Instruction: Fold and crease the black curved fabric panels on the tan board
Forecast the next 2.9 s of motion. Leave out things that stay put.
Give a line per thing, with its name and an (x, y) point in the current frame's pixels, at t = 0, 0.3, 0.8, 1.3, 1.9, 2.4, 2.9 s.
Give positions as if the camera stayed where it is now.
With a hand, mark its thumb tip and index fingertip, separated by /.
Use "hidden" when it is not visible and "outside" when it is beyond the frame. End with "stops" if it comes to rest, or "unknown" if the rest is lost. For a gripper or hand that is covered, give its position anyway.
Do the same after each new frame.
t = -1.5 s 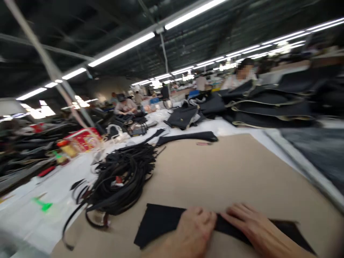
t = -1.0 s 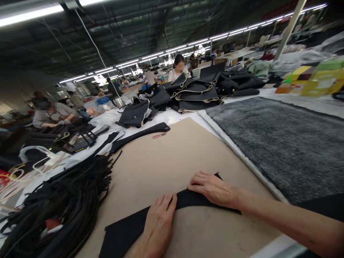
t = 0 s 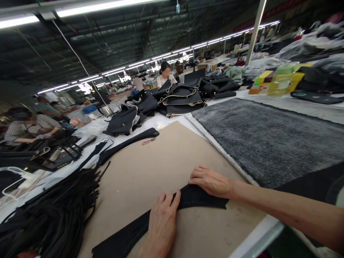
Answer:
black curved fabric panel: (182, 198) (183, 198) (189, 194) (192, 193) (171, 205) (161, 210) (162, 209)
left hand: (166, 207)/(179, 192) (169, 204)/(180, 192) (175, 201)/(187, 187) (180, 198)/(190, 189) (192, 194)/(195, 181) (192, 200)/(191, 189) (133, 238)/(141, 219)
right hand: (194, 183)/(191, 187) (197, 184)/(191, 188) (201, 178)/(197, 182) (210, 178)/(199, 179) (215, 177)/(201, 175) (214, 183)/(194, 181) (211, 185)/(194, 182)

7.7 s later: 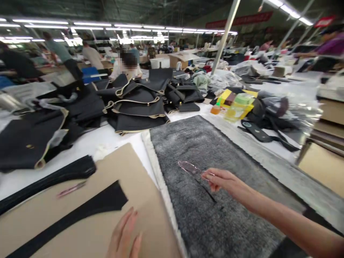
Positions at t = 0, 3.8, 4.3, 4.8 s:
black curved fabric panel: (314, 231) (314, 231) (314, 231) (255, 228)

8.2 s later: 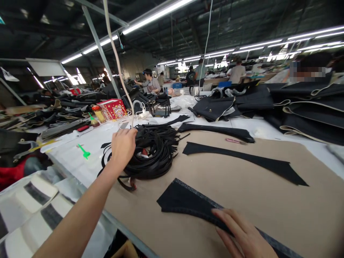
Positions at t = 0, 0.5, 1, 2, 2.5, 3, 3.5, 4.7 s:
black curved fabric panel: (218, 214) (204, 211) (198, 210) stops
bundle of cut black strips: (159, 136) (159, 136) (159, 136) (155, 133) (148, 120) (150, 144) stops
coil of long black straps: (146, 159) (135, 159) (123, 157) (128, 158) (133, 153) (123, 153) (124, 156) (124, 156)
left hand: (138, 136)/(139, 135) (158, 168)/(157, 150) (123, 173)/(131, 159) (125, 176)/(135, 161) (125, 167)/(139, 155) (133, 167)/(142, 155) (152, 173)/(161, 168) (200, 162)/(204, 163)

